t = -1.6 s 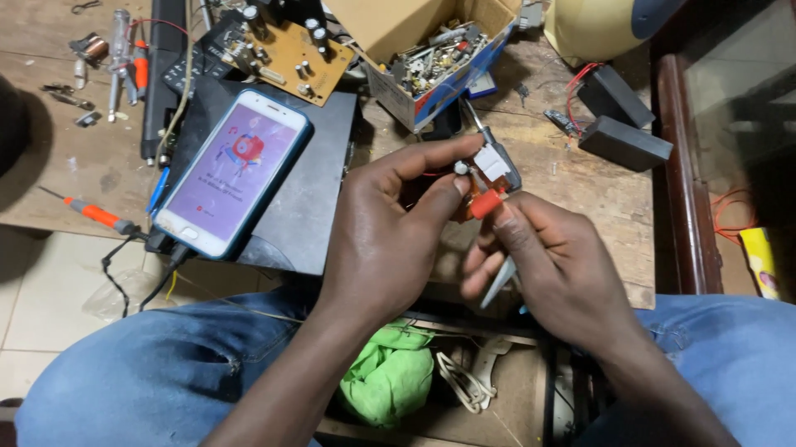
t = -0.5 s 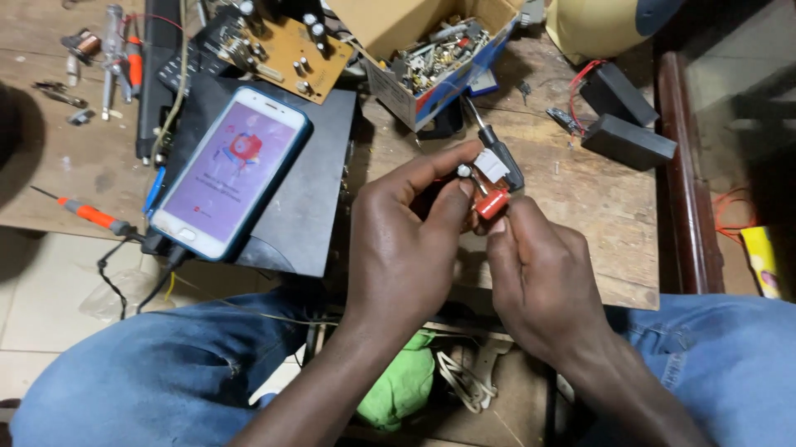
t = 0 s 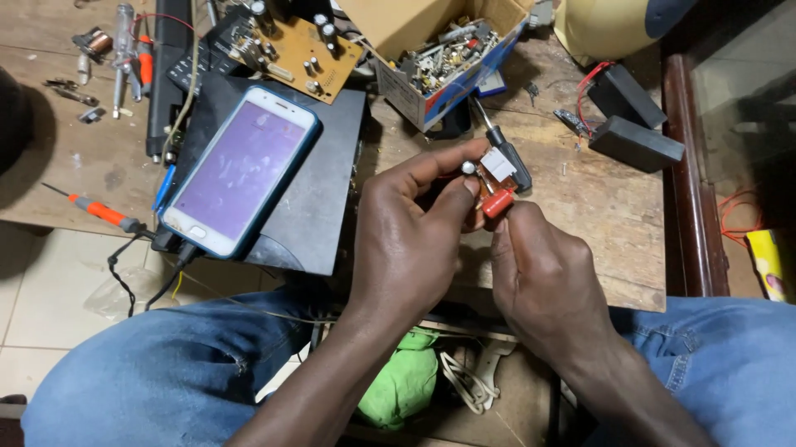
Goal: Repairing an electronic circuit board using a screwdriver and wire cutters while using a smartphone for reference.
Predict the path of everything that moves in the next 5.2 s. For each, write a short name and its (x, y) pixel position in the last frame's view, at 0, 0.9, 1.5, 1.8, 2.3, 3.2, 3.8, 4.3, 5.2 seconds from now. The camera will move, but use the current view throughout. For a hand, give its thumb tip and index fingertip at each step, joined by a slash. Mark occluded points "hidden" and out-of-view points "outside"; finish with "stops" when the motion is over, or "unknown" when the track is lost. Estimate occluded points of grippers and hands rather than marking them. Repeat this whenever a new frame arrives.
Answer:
small brown circuit board with red capacitor: (493, 184) (490, 175) (508, 162) (533, 168) (515, 170) (497, 155) (512, 151) (539, 187) (525, 180)
scissors with blue handles: hidden hidden (570, 203) (579, 227) (586, 223) (599, 216) (600, 203) (627, 205) (586, 206)
left hand: (470, 179)/(490, 143) (470, 169)/(482, 131) (489, 194)/(485, 119) (519, 200)/(517, 127) (506, 200)/(499, 142) (493, 178)/(478, 125) (486, 166)/(507, 188) (514, 188)/(531, 226) (501, 196)/(508, 142)
right hand: (499, 228)/(504, 239) (508, 215)/(501, 230) (545, 188)/(530, 183) (559, 181)/(543, 189) (559, 180)/(546, 193) (562, 195)/(531, 178) (567, 194)/(541, 161) (557, 184)/(562, 178) (544, 197)/(529, 181)

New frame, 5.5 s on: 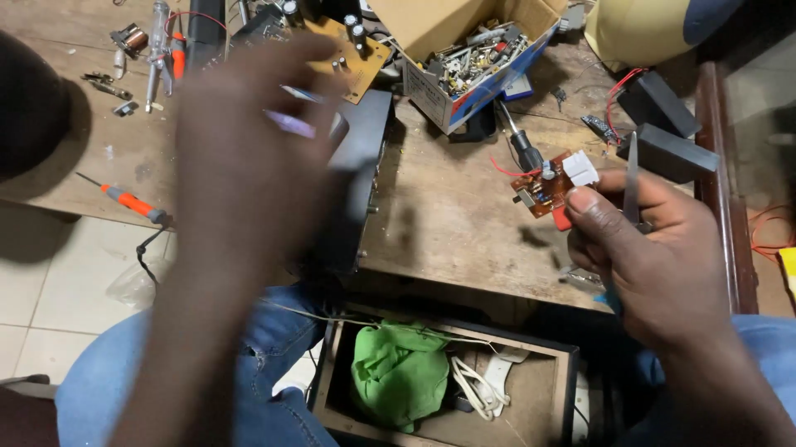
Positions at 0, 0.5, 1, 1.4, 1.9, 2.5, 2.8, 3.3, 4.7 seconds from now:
small brown circuit board with red capacitor: (555, 186) (540, 194) (535, 197) (536, 197) (536, 194) (535, 195) (535, 195) (529, 193) (528, 194)
scissors with blue handles: (631, 209) (612, 210) stops
white smartphone in blue case: (301, 122) (301, 122) (301, 122) (301, 122) (301, 122) (301, 122) (301, 122) (301, 122) (278, 153)
left hand: (337, 86)/(342, 58) (261, 103)/(242, 130) (278, 93)/(243, 133) (277, 99)/(252, 135) (284, 100)/(254, 138) (250, 109)/(227, 151) (254, 123)/(234, 164) (256, 123)/(244, 156) (326, 190)/(274, 106)
right hand: (576, 194)/(572, 200) (560, 204)/(558, 201) (555, 202)/(550, 202) (556, 201)/(552, 204) (556, 199)/(553, 200) (554, 197)/(553, 201) (555, 197)/(551, 199) (548, 199)/(546, 195) (547, 203)/(548, 197)

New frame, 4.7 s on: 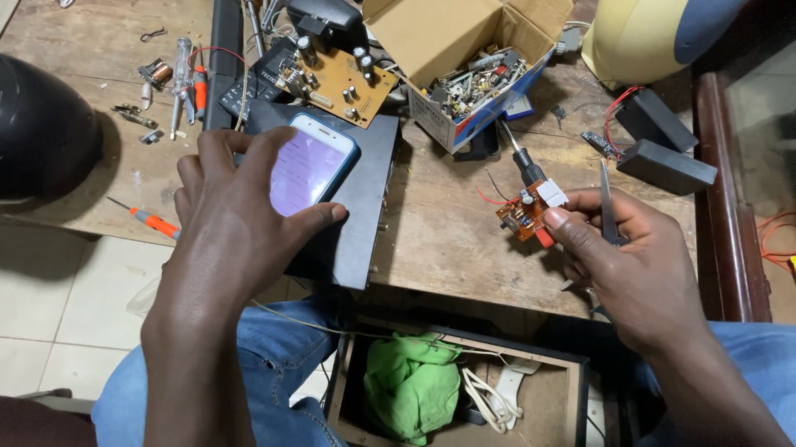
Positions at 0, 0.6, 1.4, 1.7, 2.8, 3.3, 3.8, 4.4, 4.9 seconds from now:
white smartphone in blue case: (296, 180) (281, 177) (269, 178) (266, 177) (273, 177) stops
left hand: (339, 211)/(290, 135) (301, 226)/(237, 183) (265, 165)/(237, 166) (231, 193)/(242, 149) (247, 187)/(245, 163) (245, 180)/(239, 157) (243, 188)/(239, 158) (266, 217)/(247, 138) (252, 205)/(236, 135)

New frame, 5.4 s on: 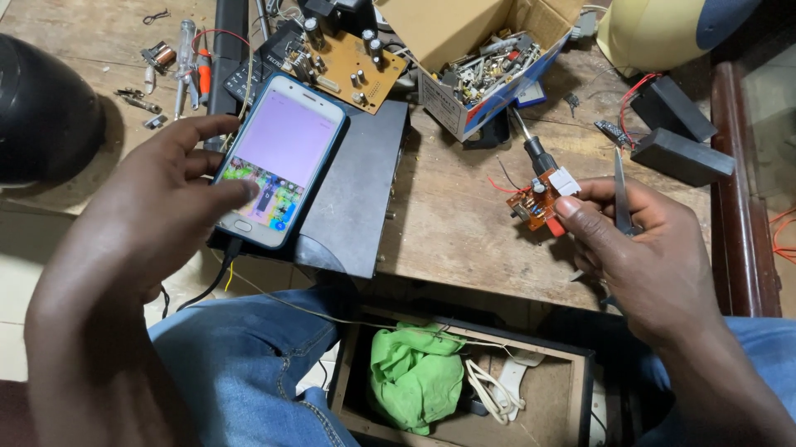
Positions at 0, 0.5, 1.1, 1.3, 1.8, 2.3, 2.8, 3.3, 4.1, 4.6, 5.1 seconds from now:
left hand: (254, 190)/(239, 115) (241, 168)/(242, 131) (225, 171)/(244, 131) (232, 178)/(241, 131) (248, 220)/(238, 106) (251, 217)/(243, 107) (232, 190)/(237, 111) (271, 184)/(235, 110) (264, 199)/(235, 107) (251, 187)/(238, 103) (277, 211)/(244, 96)

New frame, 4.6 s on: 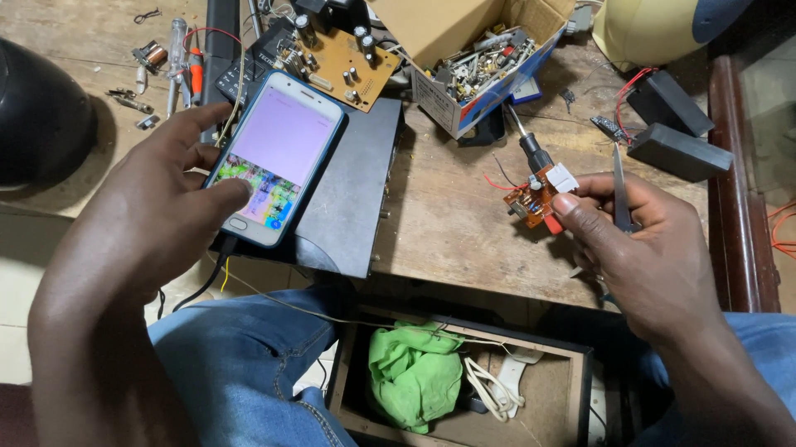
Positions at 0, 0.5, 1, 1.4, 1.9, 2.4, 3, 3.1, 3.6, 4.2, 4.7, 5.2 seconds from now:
left hand: (242, 187)/(229, 103) (268, 211)/(234, 95) (283, 192)/(224, 89) (268, 143)/(219, 107) (266, 144)/(230, 122) (264, 143)/(233, 130) (260, 141)/(229, 127) (236, 132)/(235, 134) (225, 126)/(243, 154) (217, 128)/(230, 178) (218, 129)/(238, 164) (232, 134)/(241, 142)

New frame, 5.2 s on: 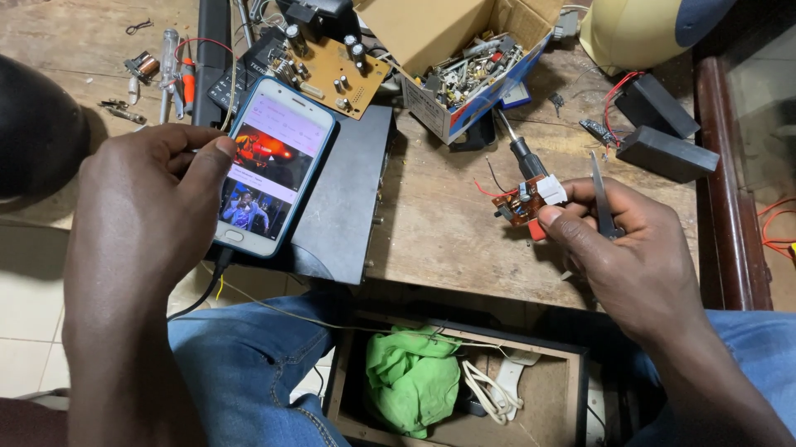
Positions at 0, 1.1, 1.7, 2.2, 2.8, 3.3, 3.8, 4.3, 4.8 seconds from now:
left hand: (223, 144)/(232, 151) (267, 154)/(211, 148) (247, 122)/(188, 210) (202, 143)/(177, 208) (197, 163)/(236, 175) (259, 148)/(238, 180) (267, 156)/(224, 164) (273, 141)/(218, 157) (219, 158)/(237, 180)

